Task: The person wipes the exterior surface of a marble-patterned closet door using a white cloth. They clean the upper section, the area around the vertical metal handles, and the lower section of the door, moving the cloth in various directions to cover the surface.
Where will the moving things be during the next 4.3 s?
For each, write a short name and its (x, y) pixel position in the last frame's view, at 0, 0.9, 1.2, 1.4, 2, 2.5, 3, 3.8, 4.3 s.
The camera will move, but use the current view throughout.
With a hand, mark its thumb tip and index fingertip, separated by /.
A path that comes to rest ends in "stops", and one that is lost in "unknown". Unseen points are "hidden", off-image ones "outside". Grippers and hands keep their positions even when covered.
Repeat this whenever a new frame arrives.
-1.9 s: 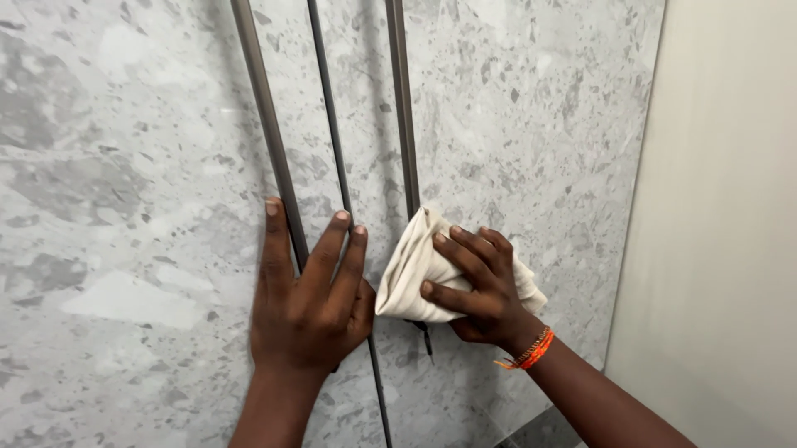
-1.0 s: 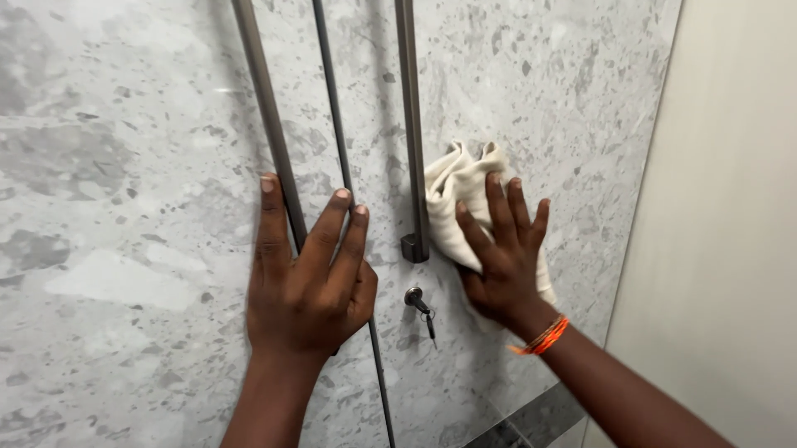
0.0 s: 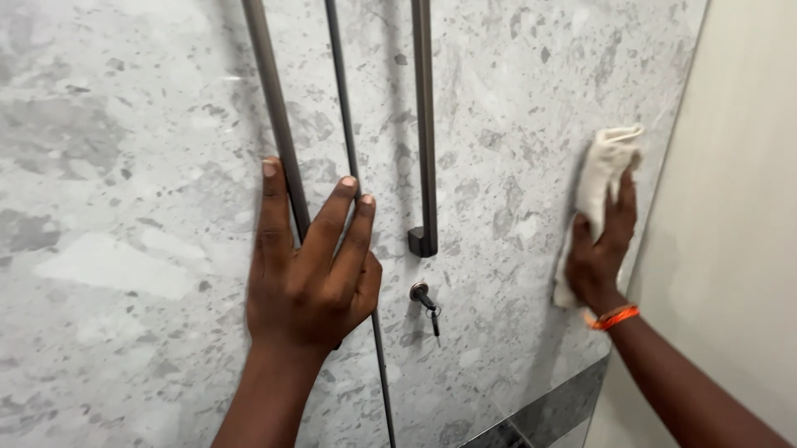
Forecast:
white cloth: (599, 205) (641, 185) (607, 203) (525, 242) (500, 258) (507, 200) (476, 182) (481, 192) (480, 173)
right hand: (578, 212)/(609, 175) (624, 180)/(660, 148) (574, 208)/(597, 174) (517, 254)/(518, 219) (490, 274)/(465, 264) (491, 234)/(471, 195) (466, 226)/(439, 195) (472, 226)/(445, 201) (469, 213)/(441, 176)

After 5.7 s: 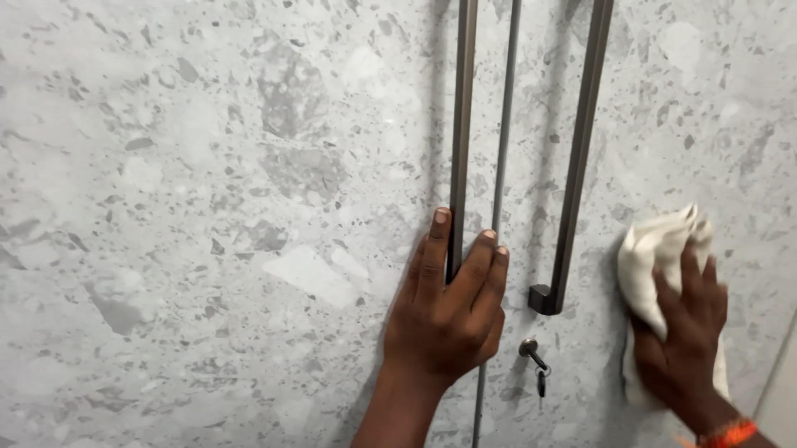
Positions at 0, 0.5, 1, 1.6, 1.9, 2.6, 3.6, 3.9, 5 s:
white cloth: (666, 292) (683, 295) (700, 297) (675, 293) (626, 323) (616, 294) (600, 346) (600, 289) (480, 295)
left hand: (484, 287)/(497, 251) (479, 284)/(492, 249) (482, 282)/(493, 247) (485, 290)/(497, 254) (483, 295)/(497, 257) (474, 286)/(490, 248) (475, 289)/(491, 251) (473, 288)/(490, 250) (457, 278)/(446, 225)

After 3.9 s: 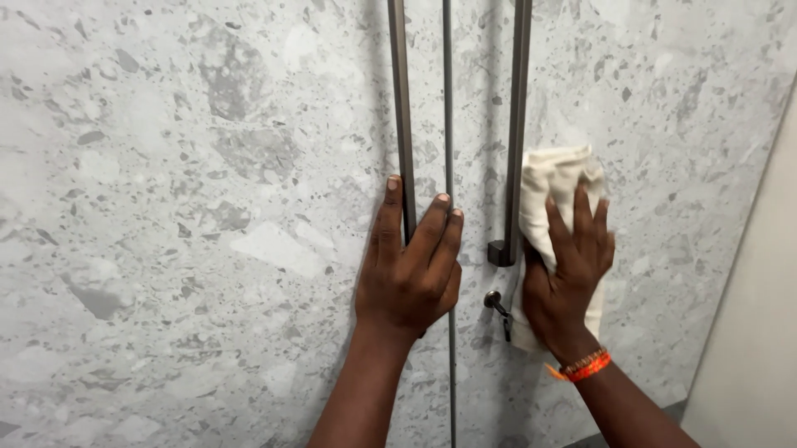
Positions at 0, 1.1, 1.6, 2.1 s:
white cloth: (559, 236) (451, 252) (439, 223) (429, 222)
left hand: (442, 245)/(455, 209) (426, 237)/(411, 190) (435, 252)/(411, 189) (415, 236)/(402, 188)
right hand: (545, 268)/(545, 204) (446, 265)/(459, 212) (440, 233)/(456, 180) (421, 232)/(425, 195)

